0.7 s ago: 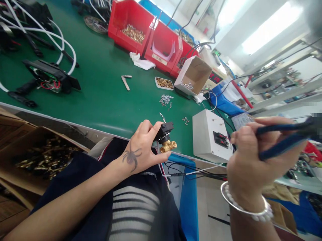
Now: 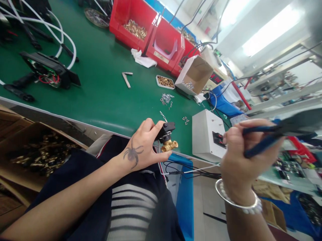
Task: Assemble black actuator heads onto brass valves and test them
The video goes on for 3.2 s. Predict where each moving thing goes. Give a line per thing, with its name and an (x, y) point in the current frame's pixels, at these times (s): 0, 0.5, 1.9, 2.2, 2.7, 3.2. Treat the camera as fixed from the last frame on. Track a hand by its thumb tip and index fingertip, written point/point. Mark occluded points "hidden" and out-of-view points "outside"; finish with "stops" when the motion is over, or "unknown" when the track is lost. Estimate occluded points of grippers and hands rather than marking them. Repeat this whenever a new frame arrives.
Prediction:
blue-handled cutting pliers: (274, 132) (192, 139) (270, 129) (248, 130) (186, 141) (260, 129)
right hand: (215, 131)/(213, 124) (200, 135)/(195, 131) (218, 130)/(218, 124) (213, 132)/(211, 127) (199, 138)/(193, 134) (211, 132)/(209, 126)

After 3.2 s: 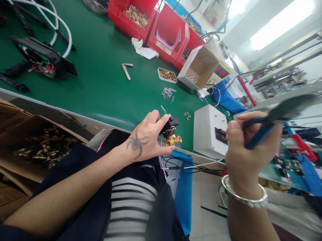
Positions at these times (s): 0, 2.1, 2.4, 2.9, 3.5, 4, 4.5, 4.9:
blue-handled cutting pliers: (269, 123) (249, 127) (276, 134) (189, 139) (188, 139) (219, 135) (198, 139) (188, 140)
left hand: (172, 146)/(171, 119) (170, 142)/(166, 131) (170, 143)/(166, 132) (171, 144)/(166, 130) (173, 146)/(169, 133) stops
right hand: (214, 126)/(213, 120) (218, 130)/(230, 110) (221, 130)/(227, 118) (198, 137)/(192, 133) (202, 138)/(197, 133) (208, 135)/(205, 130) (204, 139)/(200, 133) (199, 140)/(192, 135)

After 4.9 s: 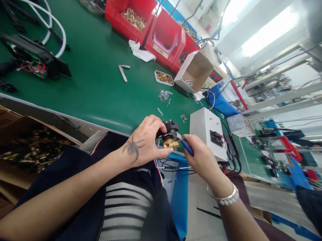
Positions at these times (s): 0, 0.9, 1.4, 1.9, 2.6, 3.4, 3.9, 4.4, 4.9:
blue-handled cutting pliers: (184, 143) (222, 138) (189, 139) (260, 142) (244, 139) (184, 141) (246, 135) (183, 142) (232, 137)
left hand: (169, 148)/(165, 135) (169, 148)/(170, 122) (170, 148)/(171, 122) (171, 148)/(173, 123) (170, 148)/(172, 122) (169, 148)/(170, 121) (170, 147)/(170, 121) stops
right hand: (195, 143)/(189, 138) (205, 139)/(200, 133) (198, 140)/(191, 135) (212, 135)/(212, 128) (209, 136)/(207, 130) (197, 141)/(190, 136) (209, 135)/(206, 128) (194, 142)/(187, 137) (206, 136)/(202, 131)

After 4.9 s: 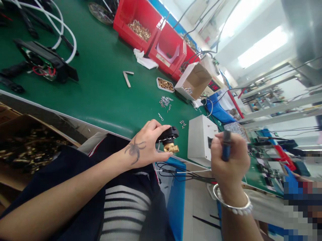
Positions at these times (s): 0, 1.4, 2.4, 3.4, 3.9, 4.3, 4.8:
black actuator head with brass valve: (169, 138) (168, 138) (176, 154) (173, 145) (171, 149) (166, 150) (153, 130)
blue-handled cutting pliers: (226, 144) (196, 144) (175, 133) stops
left hand: (169, 152)/(171, 128) (169, 152)/(171, 127) (175, 163)/(184, 144) (171, 156)/(182, 132) unknown
right hand: (203, 142)/(199, 137) (195, 146)/(190, 140) (179, 156)/(178, 133) (184, 143)/(172, 132) (187, 150)/(176, 135) (174, 153)/(186, 136) (164, 149)/(175, 131)

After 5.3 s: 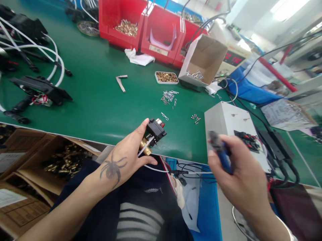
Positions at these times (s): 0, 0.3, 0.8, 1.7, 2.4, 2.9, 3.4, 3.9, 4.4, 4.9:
black actuator head with brass valve: (153, 135) (154, 134) (155, 135) (175, 152) (192, 168) (189, 170) (174, 161) (181, 172) (188, 186) (187, 187)
blue-handled cutting pliers: (220, 151) (174, 145) (202, 145) (185, 138) stops
left hand: (153, 155)/(149, 117) (152, 156)/(151, 118) (152, 156)/(151, 118) (174, 136)/(173, 138) (201, 178)/(174, 129) (191, 171)/(170, 138) (176, 152)/(170, 134) (202, 193)/(167, 144) (177, 156)/(192, 160) (180, 164)/(186, 151)
right hand: (208, 151)/(205, 141) (187, 147)/(177, 142) (192, 141)/(184, 135) (194, 155)/(195, 129) (213, 185)/(205, 144) (219, 194)/(199, 146) (233, 112)/(232, 111) (236, 110)/(234, 113) (243, 107)/(235, 117) (241, 105)/(235, 116)

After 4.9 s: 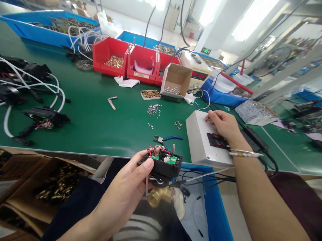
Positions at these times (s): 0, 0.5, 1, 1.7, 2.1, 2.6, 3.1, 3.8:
black actuator head with brass valve: (162, 174) (155, 171) (153, 171) (139, 173) (120, 179) (124, 186) (161, 178) (159, 172)
left hand: (154, 156)/(162, 149) (141, 151)/(161, 162) (140, 152)/(162, 163) (147, 159)/(157, 168) (138, 147)/(143, 165) (144, 143)/(150, 169) (143, 151)/(157, 151) (156, 155)/(164, 156)
right hand: (206, 110)/(206, 119) (205, 109)/(206, 119) (206, 109)/(206, 119) (206, 107)/(206, 118) (211, 105)/(207, 120) (209, 105)/(207, 119) stops

